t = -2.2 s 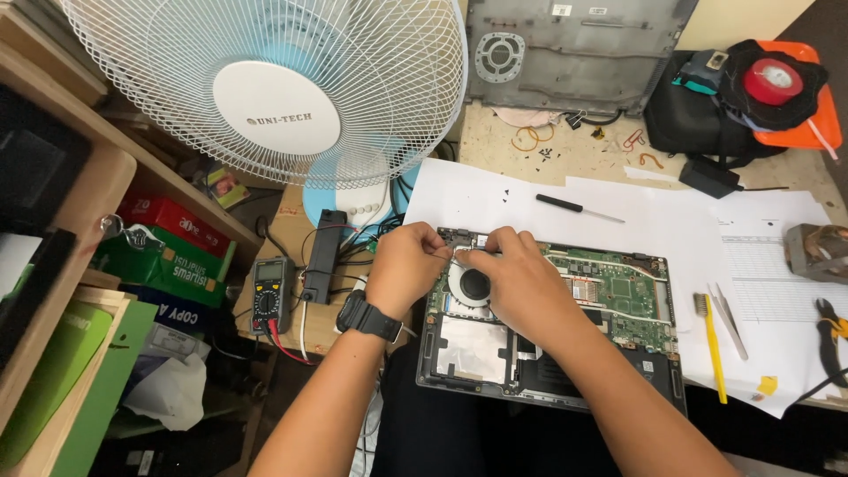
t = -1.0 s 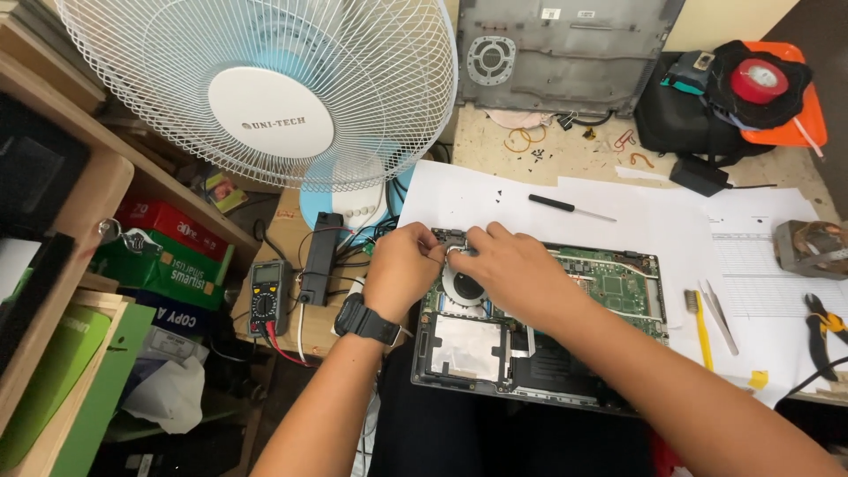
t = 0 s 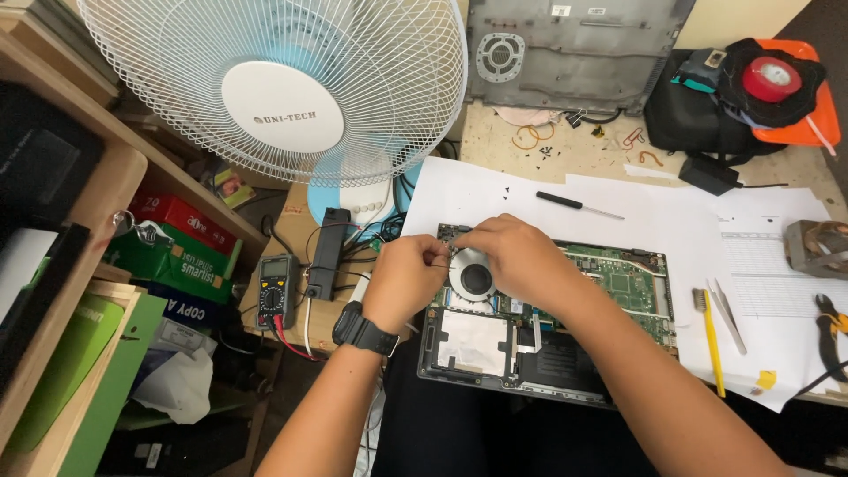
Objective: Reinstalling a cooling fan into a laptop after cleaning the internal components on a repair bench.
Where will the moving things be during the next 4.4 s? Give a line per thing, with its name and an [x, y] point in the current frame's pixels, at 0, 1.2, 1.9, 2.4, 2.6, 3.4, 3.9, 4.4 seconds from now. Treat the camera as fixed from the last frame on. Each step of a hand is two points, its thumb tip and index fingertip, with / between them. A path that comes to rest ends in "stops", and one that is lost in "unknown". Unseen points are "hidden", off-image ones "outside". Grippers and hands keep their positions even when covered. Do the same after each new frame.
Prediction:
left hand: [441, 261]/[446, 259] [436, 262]/[437, 255] [435, 268]/[437, 261] [438, 278]/[447, 271] [435, 281]/[443, 276] [436, 282]/[446, 277] [436, 265]/[442, 259] [442, 256]/[451, 251]
right hand: [490, 248]/[458, 248] [464, 311]/[459, 249] [466, 302]/[465, 244] stops

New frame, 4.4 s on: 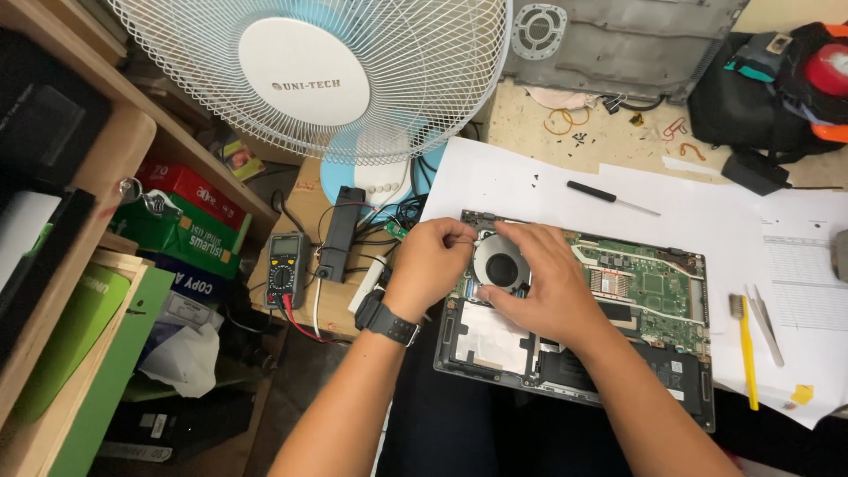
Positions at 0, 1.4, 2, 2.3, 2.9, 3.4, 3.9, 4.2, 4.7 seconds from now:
left hand: [465, 243]/[474, 238] [466, 247]/[477, 243] [454, 266]/[474, 256] [448, 265]/[469, 253] [457, 271]/[471, 261] [456, 275]/[467, 266] [454, 268]/[464, 264] [461, 262]/[466, 264] [466, 280]/[475, 277]

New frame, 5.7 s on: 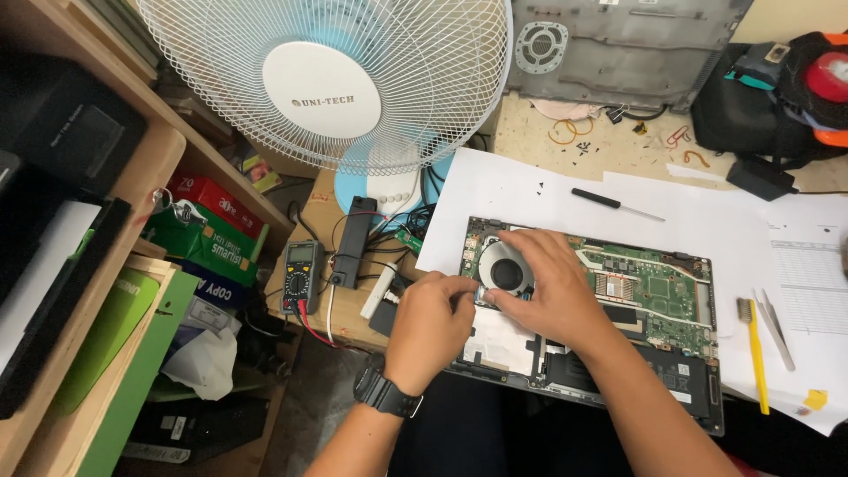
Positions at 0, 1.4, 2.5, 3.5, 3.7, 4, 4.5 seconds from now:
left hand: [463, 296]/[473, 286] [463, 305]/[476, 289] [469, 279]/[474, 271] stops
right hand: [494, 297]/[499, 237] [489, 294]/[497, 242] [494, 290]/[494, 265] [490, 293]/[486, 290] stops

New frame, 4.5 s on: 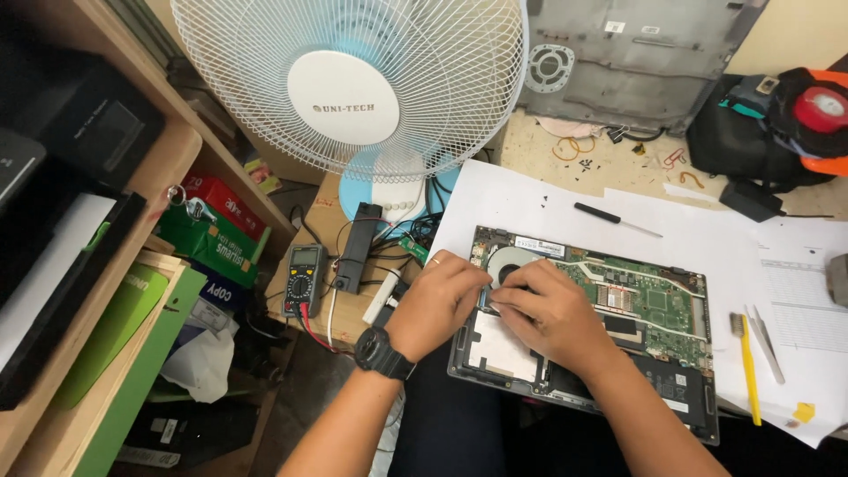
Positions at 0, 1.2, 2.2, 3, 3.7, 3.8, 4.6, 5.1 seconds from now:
right hand: [498, 302]/[494, 301] [519, 300]/[511, 299] [512, 315]/[511, 321] [506, 319]/[498, 316] [497, 323]/[491, 318] [499, 323]/[493, 318] [529, 321]/[525, 317] [538, 316]/[540, 316]

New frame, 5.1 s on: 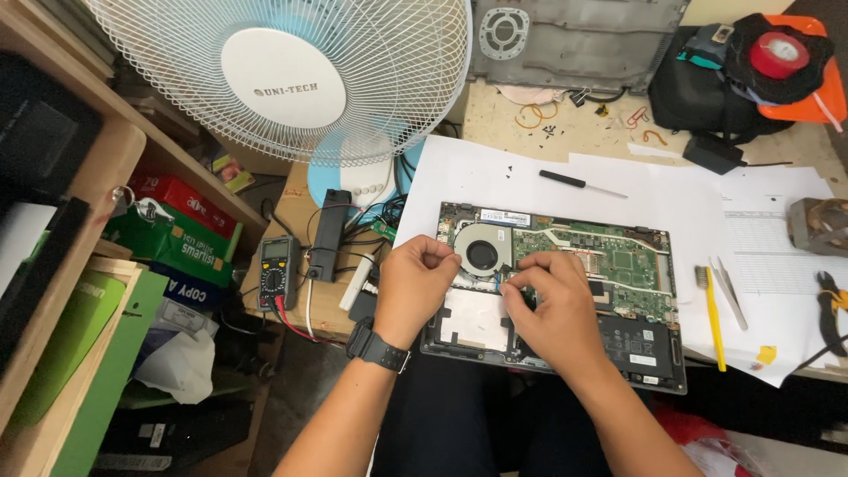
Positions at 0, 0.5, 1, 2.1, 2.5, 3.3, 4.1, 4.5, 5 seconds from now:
left hand: [455, 264]/[452, 261] [455, 265]/[452, 260] [475, 279]/[486, 262] [478, 278]/[480, 271] [460, 265]/[473, 258] [437, 258]/[445, 243] [448, 266]/[451, 262] stops
right hand: [508, 289]/[510, 289] [514, 284]/[515, 286] [517, 272]/[515, 275] [527, 274]/[518, 266] [520, 278]/[514, 273] [521, 285]/[516, 282] [515, 287]/[499, 258] [521, 281]/[505, 256] [524, 282]/[503, 256]

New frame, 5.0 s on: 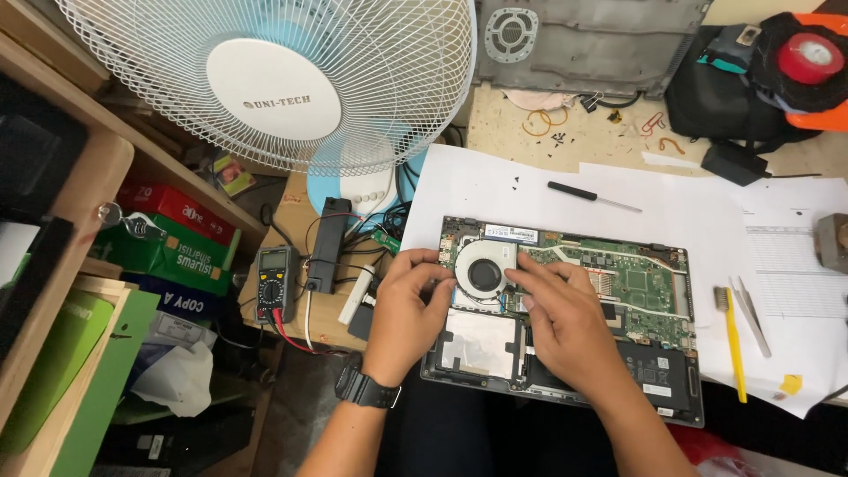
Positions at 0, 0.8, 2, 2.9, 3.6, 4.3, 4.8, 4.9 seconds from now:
left hand: [448, 282]/[452, 280] [448, 280]/[448, 275] [484, 277]/[487, 267] [472, 291]/[489, 289] [503, 308]/[511, 307] stops
right hand: [530, 300]/[508, 273] [529, 299]/[502, 280] [538, 292]/[520, 271] [536, 311]/[529, 306] [533, 305]/[536, 305] [557, 311]/[550, 309] stops

